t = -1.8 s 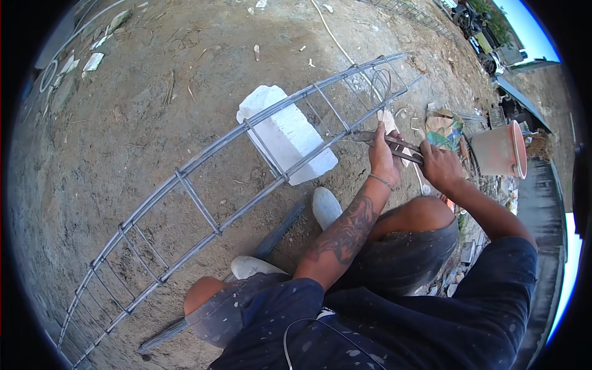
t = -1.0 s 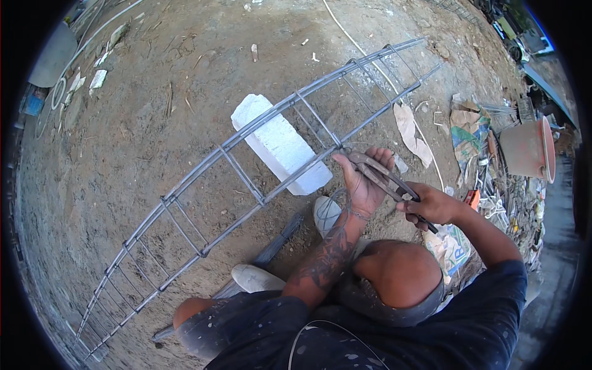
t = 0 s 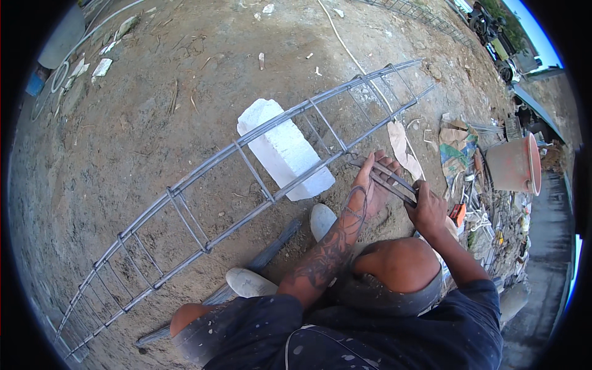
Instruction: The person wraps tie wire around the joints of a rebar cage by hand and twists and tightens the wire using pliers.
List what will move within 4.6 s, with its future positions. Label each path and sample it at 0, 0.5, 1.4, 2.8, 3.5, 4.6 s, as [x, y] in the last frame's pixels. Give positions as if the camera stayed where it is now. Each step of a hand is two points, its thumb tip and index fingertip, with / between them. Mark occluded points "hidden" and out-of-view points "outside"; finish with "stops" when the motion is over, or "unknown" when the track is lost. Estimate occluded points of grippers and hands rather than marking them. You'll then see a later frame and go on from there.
long-handled steel pliers: [386, 177] [384, 176] [374, 208] [376, 194] stops
coil of thin tie wire: [356, 202] [399, 147] [342, 190] [363, 173] [360, 166] [380, 191]
left hand: [370, 153]/[382, 153] [373, 178]/[381, 169] [354, 192]/[352, 187] [361, 174]/[353, 160] [373, 179]/[368, 166] [371, 183]/[362, 213]
right hand: [405, 202]/[418, 186] [413, 202]/[421, 186] [395, 229]/[390, 227] [396, 152]/[385, 150] [407, 148]/[397, 148] [388, 102]/[376, 106]

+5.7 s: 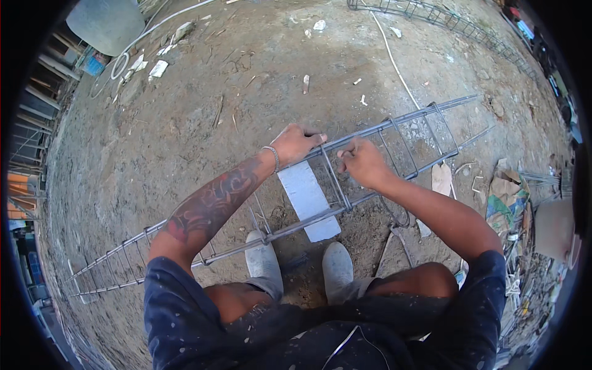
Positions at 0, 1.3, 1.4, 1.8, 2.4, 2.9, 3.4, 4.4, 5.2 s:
coil of thin tie wire: [396, 209] [365, 200] [366, 198] [390, 204] [401, 204] [384, 208] [405, 190] [386, 106] [310, 99]
left hand: [325, 141]/[315, 143] [329, 163]/[322, 153] [328, 157]/[320, 150] [334, 149]/[326, 148] [348, 138]/[350, 140] [328, 143]/[329, 139] [324, 148]/[327, 142] [342, 150]/[344, 137] [324, 134]/[325, 143]
right hand: [341, 154]/[348, 158] [331, 146]/[340, 157] [330, 148]/[339, 157] [341, 146]/[348, 149] [353, 142]/[360, 146] [336, 153]/[344, 156] [352, 156]/[359, 154] [326, 128]/[321, 123] [337, 149]/[342, 144]

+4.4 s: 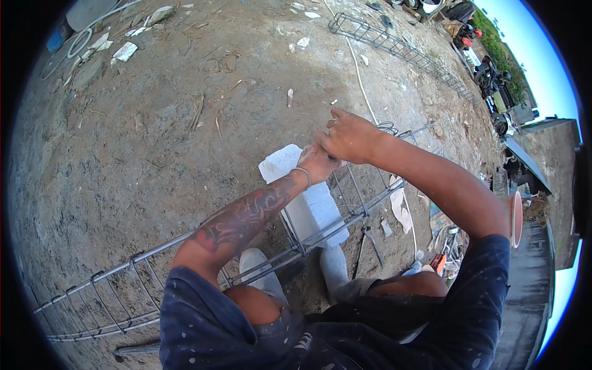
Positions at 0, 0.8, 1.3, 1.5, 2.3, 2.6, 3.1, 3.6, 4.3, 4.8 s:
long-handled steel pliers: [366, 243] [366, 243] [366, 243] [366, 243] [366, 243] [366, 243] [366, 243] hidden hidden [397, 151]
coil of thin tie wire: [386, 130] [314, 115] [311, 117] [310, 121] [303, 158] [305, 142] [280, 120] [285, 121] [314, 125] [319, 135]
left hand: [337, 164]/[336, 152] [320, 148]/[318, 156] [322, 154]/[317, 157] [327, 171]/[324, 165] [325, 165]/[323, 165] [323, 181]/[322, 164] [314, 173]/[314, 162] [326, 154]/[318, 177] [330, 146]/[327, 158] [332, 151]/[328, 162]
right hand: [337, 144]/[331, 139] [341, 163]/[344, 159] [337, 163]/[341, 160] [338, 165]/[341, 161] [338, 166]/[342, 163] [338, 168]/[341, 162] [386, 233]/[390, 230] [365, 253]/[369, 250] [410, 216]/[407, 219] [407, 161]/[417, 161]

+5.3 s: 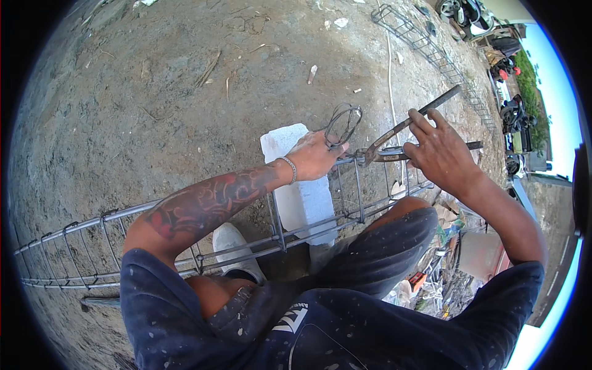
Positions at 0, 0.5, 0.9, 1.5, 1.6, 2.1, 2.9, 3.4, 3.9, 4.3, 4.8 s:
long-handled steel pliers: [405, 139] [398, 136] [391, 136] [396, 118] [397, 122] [403, 111] [414, 118] [400, 95] [346, 111] [351, 108] [371, 100]
coil of thin tie wire: [343, 126] [345, 127] [342, 128] [374, 124] [372, 137] hidden hidden hidden hidden hidden [377, 88]
left hand: [348, 147]/[336, 156] [350, 146]/[336, 152] [347, 146]/[334, 152] [385, 156]/[393, 135] [389, 154]/[398, 143] [403, 125]/[389, 138] [422, 127]/[400, 119] [408, 97]/[393, 97] [362, 92]/[350, 96] [367, 94]/[355, 93] [390, 104]/[377, 104]
right hand: [412, 161]/[415, 146] [410, 148]/[412, 142] [407, 116]/[413, 119] [395, 119]/[404, 118] [397, 121]/[405, 117] [441, 58]/[440, 39] [443, 60]/[426, 80] [417, 39]/[409, 53] [346, 54]/[347, 68] [351, 58]/[353, 68] [383, 53]/[380, 57]

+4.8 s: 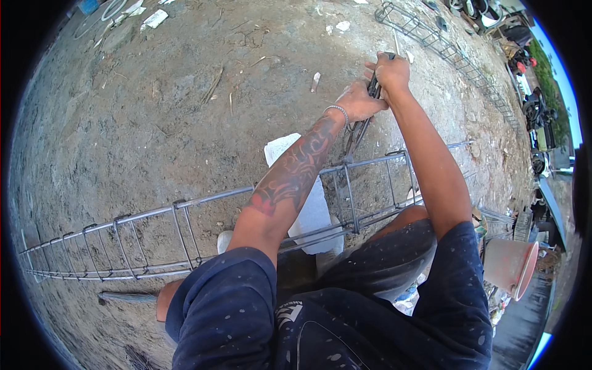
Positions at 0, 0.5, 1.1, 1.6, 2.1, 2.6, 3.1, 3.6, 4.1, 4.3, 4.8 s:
long-handled steel pliers: [367, 104] [367, 104] [380, 107] [379, 106] [379, 108] [370, 108] [370, 99] [366, 96] [364, 100] [368, 100] [369, 102]
coil of thin tie wire: [373, 90] [371, 91] [387, 101] [381, 106] [378, 105] [363, 104] [366, 101] [361, 99] [356, 97] [358, 98] [365, 106]
left hand: [388, 105]/[376, 106] [386, 107]/[375, 107] [401, 119]/[388, 126] [395, 113]/[381, 113] [392, 116]/[373, 109] [387, 116]/[370, 122] [387, 110]/[375, 115] [379, 109]/[369, 117] [375, 97]/[377, 107] [377, 105]/[376, 113] [386, 112]/[375, 114]
right hand: [378, 52]/[377, 57] [376, 50]/[372, 56] [415, 36]/[405, 57] [420, 32]/[408, 63] [403, 46]/[410, 66] [388, 42]/[395, 69] [370, 37]/[366, 61] [361, 35]/[365, 57] [397, 37]/[375, 44] [404, 39]/[378, 42] [375, 32]/[372, 48]

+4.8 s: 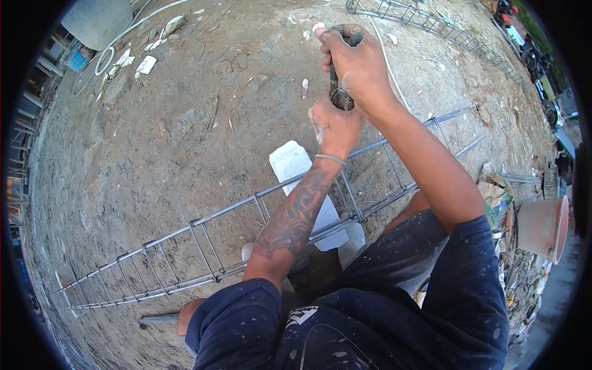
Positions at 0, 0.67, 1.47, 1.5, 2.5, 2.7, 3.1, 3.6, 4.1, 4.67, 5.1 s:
long-handled steel pliers: [341, 94] [340, 94] [338, 93] [345, 94] [338, 86] [340, 90] [340, 92] [344, 81] [379, 98] [417, 122] [438, 121]
coil of thin tie wire: [342, 99] [335, 93] hidden hidden hidden hidden hidden hidden [365, 91] [342, 107] [341, 111]
left hand: [364, 99]/[355, 104] [353, 88]/[342, 87] [358, 90]/[347, 100] [360, 88]/[346, 97] [358, 94]/[351, 100] [351, 85]/[340, 91] [354, 98]/[335, 100] [361, 89]/[344, 84] [370, 92]/[368, 94] [345, 102]/[348, 106] [345, 99]/[350, 107]
right hand: [319, 28]/[325, 43] [325, 31]/[319, 47] [315, 33]/[334, 54] [321, 31]/[341, 53] [308, 25]/[320, 57] [317, 24]/[309, 42] [325, 22]/[329, 36] [332, 9]/[333, 26] [399, 25]/[377, 37] [442, 31]/[412, 41] [483, 47]/[474, 75]

